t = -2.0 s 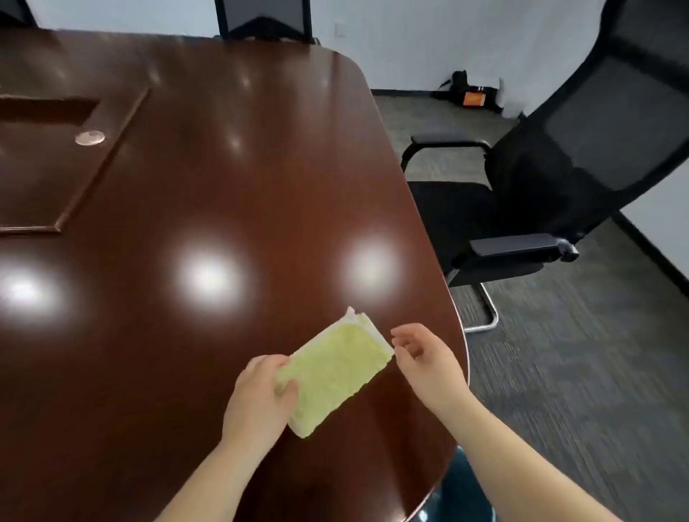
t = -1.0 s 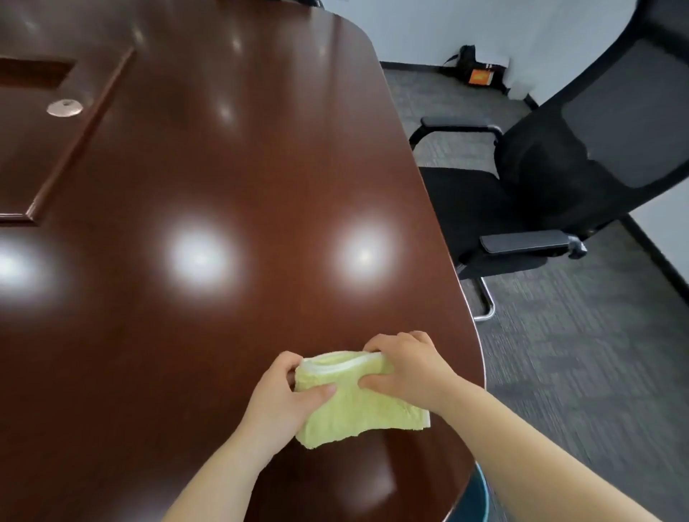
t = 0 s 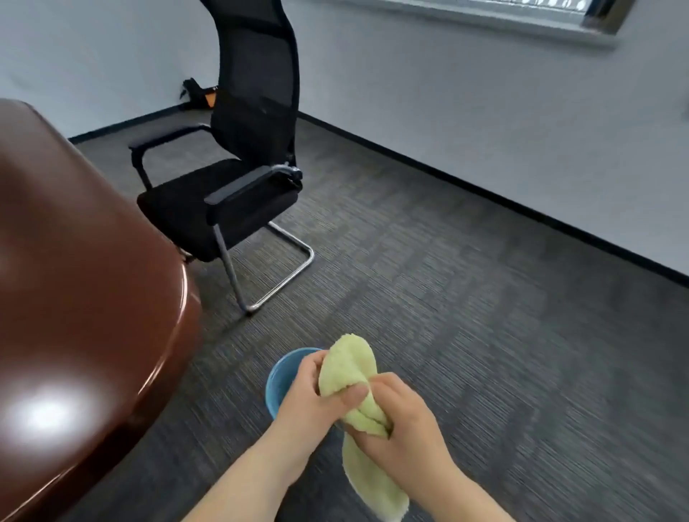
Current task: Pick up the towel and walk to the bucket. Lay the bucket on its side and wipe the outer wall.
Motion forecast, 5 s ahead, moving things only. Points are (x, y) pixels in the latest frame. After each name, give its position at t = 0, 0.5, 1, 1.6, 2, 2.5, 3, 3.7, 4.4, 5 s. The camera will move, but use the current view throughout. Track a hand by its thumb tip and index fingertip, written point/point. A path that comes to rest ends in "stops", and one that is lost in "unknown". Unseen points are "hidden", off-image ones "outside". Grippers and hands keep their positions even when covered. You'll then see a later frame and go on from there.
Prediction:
yellow-green towel: (361, 407) (367, 409) (373, 422) (372, 415) (371, 415) (364, 418) (359, 417) (347, 417) (342, 419) (357, 425)
blue plastic bucket: (293, 385) (293, 385) (293, 385) (303, 390) (314, 387) (330, 399) stops
left hand: (374, 397)/(348, 359) (375, 403)/(364, 373) (340, 399)/(337, 388) (325, 395)/(326, 389) (304, 381)/(309, 378) (323, 395)/(326, 384) (328, 400)/(333, 391) (322, 399)/(328, 390) (320, 403)/(328, 394) (308, 404)/(316, 396)
right hand: (338, 423)/(352, 406) (353, 427)/(377, 377) (369, 418)/(376, 401) (368, 408)/(374, 393) (367, 408)/(371, 390) (358, 408)/(369, 389) (356, 402)/(365, 387) (345, 404)/(350, 388) (339, 409)/(343, 392) (355, 412)/(360, 398)

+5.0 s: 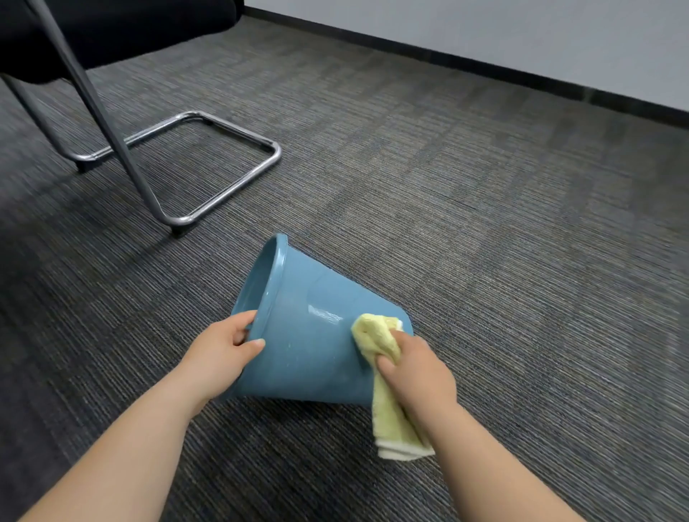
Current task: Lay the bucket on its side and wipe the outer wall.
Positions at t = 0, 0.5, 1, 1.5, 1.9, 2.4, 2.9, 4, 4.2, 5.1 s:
yellow-green towel: (386, 379) (415, 394) (409, 384) (391, 347) (318, 350) (314, 337) (352, 341) (362, 354) (383, 362) (424, 364)
blue plastic bucket: (318, 328) (315, 331) (304, 330) (306, 328) (324, 323) (319, 325) (307, 331) (302, 334) stops
left hand: (264, 337)/(280, 312) (261, 344)/(278, 318) (255, 334)/(269, 305) (275, 320)/(284, 305) (292, 320)/(304, 308) (281, 322)/(293, 308) (264, 322)/(275, 307) (247, 325)/(258, 311) (244, 325)/(254, 309) (244, 342)/(246, 327)
right hand: (379, 351)/(385, 324) (410, 366)/(411, 355) (401, 359)/(407, 338) (380, 337)/(381, 300) (340, 405)/(324, 349) (338, 391)/(324, 342) (353, 359)/(347, 315) (361, 369)/(355, 331) (374, 364)/(377, 327) (412, 345)/(415, 322)

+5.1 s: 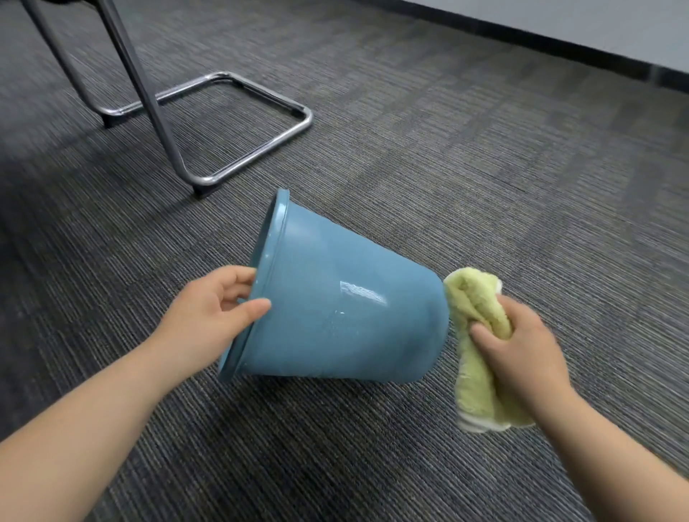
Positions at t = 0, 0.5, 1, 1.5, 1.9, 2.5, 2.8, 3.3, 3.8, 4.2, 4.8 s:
yellow-green towel: (479, 350) (499, 356) (378, 329) (363, 327) (359, 349) (402, 339) (400, 355) (439, 358) (495, 378) (496, 380) (470, 354)
blue plastic bucket: (336, 296) (356, 359) (352, 360) (352, 357) (356, 348) (350, 352) (351, 352) (353, 349) (363, 343) (361, 333) (370, 339)
left hand: (268, 301)/(273, 281) (290, 293)/(284, 281) (318, 330)/(320, 259) (317, 327)/(327, 256) (303, 320)/(308, 253) (296, 320)/(298, 260) (288, 317)/(290, 262) (287, 307)/(283, 259) (300, 320)/(294, 258) (285, 349)/(301, 328) (295, 373)/(316, 357)
right hand: (466, 326)/(469, 300) (477, 328)/(477, 289) (363, 329)/(357, 278) (365, 341)/(345, 297) (365, 374)/(343, 325) (405, 354)/(392, 315) (405, 376)/(387, 333) (436, 372)/(424, 333) (479, 353)/(484, 341) (485, 351)/(490, 346) (448, 318)/(441, 303)

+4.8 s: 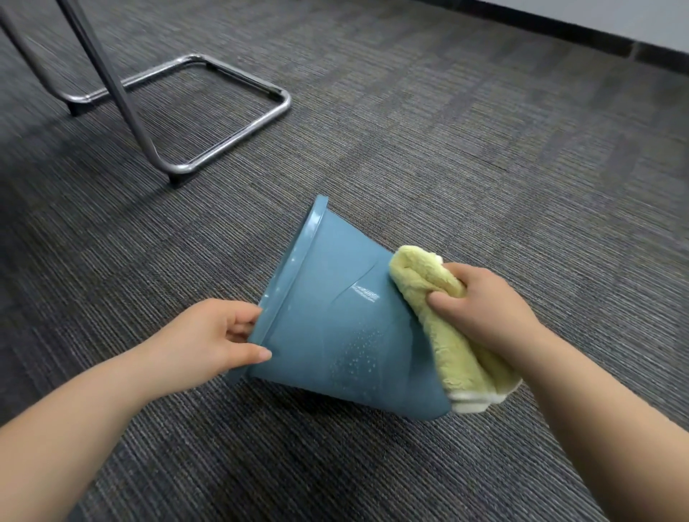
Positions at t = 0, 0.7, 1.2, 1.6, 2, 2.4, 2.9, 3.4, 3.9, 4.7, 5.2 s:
yellow-green towel: (448, 328) (457, 317) (318, 312) (326, 308) (341, 305) (367, 311) (378, 326) (417, 322) (466, 337) (492, 328) (467, 337)
blue plastic bucket: (347, 317) (358, 317) (351, 308) (350, 304) (346, 303) (345, 311) (344, 311) (344, 311) (347, 308) (363, 315) (354, 353)
left hand: (272, 355)/(291, 338) (293, 350)/(318, 320) (297, 338)/(315, 313) (295, 327)/(313, 304) (282, 317)/(300, 296) (279, 316)/(293, 296) (275, 312)/(287, 298) (279, 309)/(292, 298) (280, 299)/(287, 283) (290, 319)/(301, 315) (302, 323)/(313, 330)
right hand: (425, 294)/(419, 280) (438, 281)/(436, 272) (339, 340)/(314, 297) (362, 364)/(341, 310) (352, 336)/(338, 286) (375, 356)/(365, 306) (386, 355)/(375, 311) (413, 332)/(410, 302) (453, 322)/(459, 311) (479, 298)/(477, 282) (439, 304)/(436, 265)

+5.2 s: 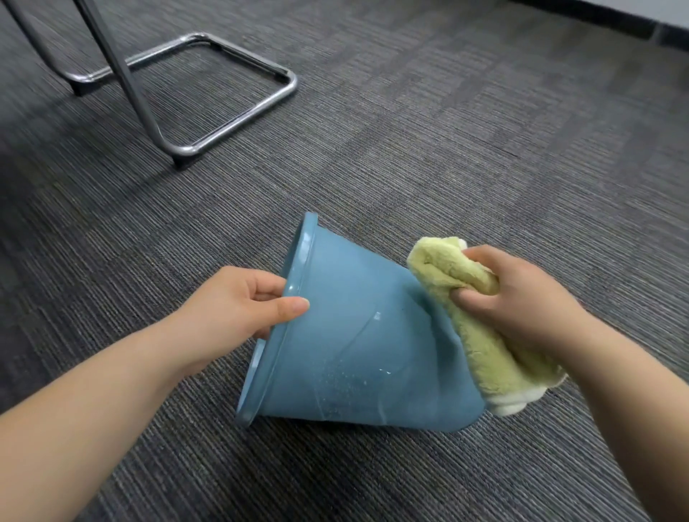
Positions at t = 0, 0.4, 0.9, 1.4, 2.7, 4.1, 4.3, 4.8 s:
yellow-green towel: (476, 321) (369, 284) (339, 311) (366, 310) (415, 331) (503, 340) (479, 343) (404, 286)
blue plastic bucket: (361, 334) (357, 338) (342, 329) (340, 326) (350, 327) (349, 336) (339, 348) (356, 349)
left hand: (308, 303)/(319, 310) (311, 304)/(322, 308) (291, 290)/(306, 293) (291, 290)/(303, 289) (293, 275)/(299, 278) (281, 256)/(285, 252) (286, 268)/(283, 258) (287, 298)/(311, 253)
right hand: (448, 287)/(445, 248) (364, 296)/(352, 270) (353, 330)/(332, 294) (371, 327)/(358, 293) (406, 345)/(404, 304) (479, 301)/(477, 297) (451, 308)/(448, 275) (382, 275)/(379, 237)

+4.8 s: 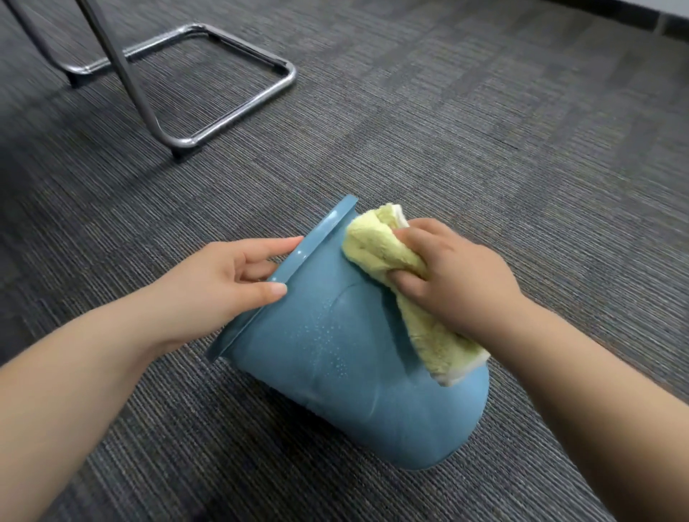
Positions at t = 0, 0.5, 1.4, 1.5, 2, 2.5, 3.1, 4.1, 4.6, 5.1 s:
yellow-green towel: (404, 274) (363, 283) (381, 297) (348, 317) (372, 327) (397, 330) (460, 329) (476, 342) (492, 344) (425, 264)
blue plastic bucket: (355, 336) (343, 333) (329, 334) (324, 331) (320, 331) (323, 327) (332, 329) (332, 331) (347, 310) (376, 314)
left hand: (287, 285)/(311, 240) (291, 273)/(307, 232) (273, 268)/(283, 234) (273, 267)/(282, 234) (264, 265)/(272, 234) (259, 261)/(263, 231) (263, 261)/(271, 239) (268, 273)/(272, 240) (258, 307)/(271, 288) (316, 305)/(336, 280)
right hand: (382, 263)/(378, 226) (369, 301)/(346, 261) (385, 315)/(371, 276) (367, 351)/(344, 306) (383, 348)/(359, 309) (403, 348)/(381, 310) (434, 306)/(427, 283) (448, 312)/(451, 296) (469, 305)/(472, 283) (401, 238)/(399, 204)

